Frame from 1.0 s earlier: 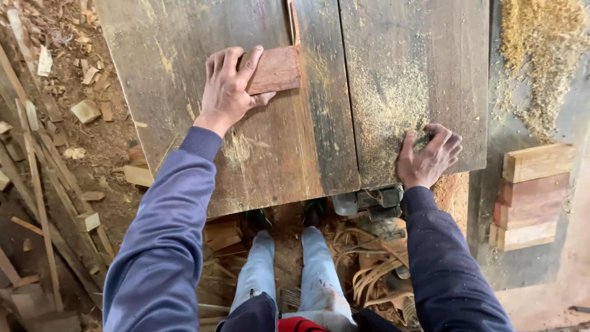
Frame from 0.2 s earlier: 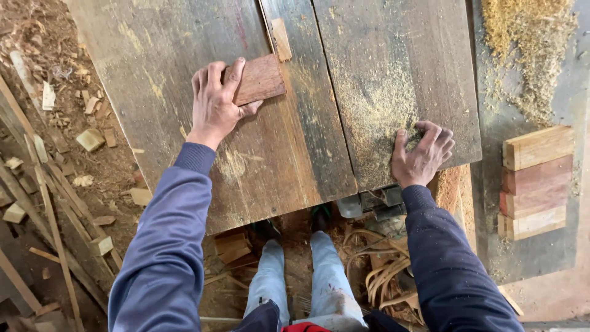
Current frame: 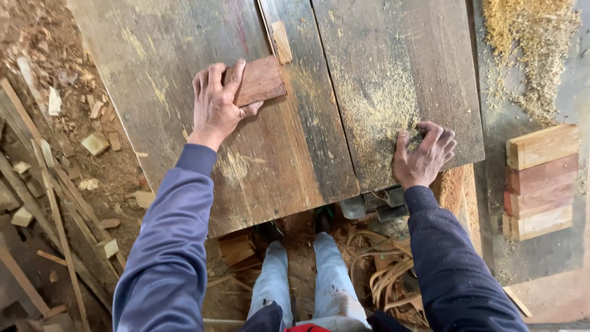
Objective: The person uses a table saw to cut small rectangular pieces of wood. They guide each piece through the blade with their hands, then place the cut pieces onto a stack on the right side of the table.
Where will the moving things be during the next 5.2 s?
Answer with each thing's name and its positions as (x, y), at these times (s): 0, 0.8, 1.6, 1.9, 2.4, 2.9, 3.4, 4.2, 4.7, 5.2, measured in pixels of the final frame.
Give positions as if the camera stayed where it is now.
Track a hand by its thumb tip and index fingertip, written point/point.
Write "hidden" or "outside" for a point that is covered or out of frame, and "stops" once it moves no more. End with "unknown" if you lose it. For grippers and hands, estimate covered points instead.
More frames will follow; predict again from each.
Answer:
reddish-brown wood block: (256, 82) (255, 70) (251, 55) (249, 47) (242, 107) (249, 135) (249, 131) (258, 124) (441, 263) (552, 171)
small pale wood offcut: (281, 42) (281, 42) (281, 42) (281, 42) (281, 42) (281, 42) (281, 39) (299, 237) hidden hidden
left hand: (264, 105)/(239, 61) (258, 99)/(238, 52) (253, 85)/(234, 36) (253, 77)/(231, 30) (252, 122)/(223, 87) (261, 152)/(229, 121) (262, 149)/(230, 120) (261, 143)/(233, 120) (411, 303)/(414, 262) (308, 278)/(299, 260)
right hand: (405, 131)/(421, 128) (408, 132)/(423, 128) (408, 131)/(424, 127) (408, 132)/(424, 127) (403, 132)/(420, 128) (335, 35)/(336, 18) (282, 30)/(281, 15) (313, 229)/(317, 216) (443, 266)/(445, 265) (575, 174)/(576, 173)

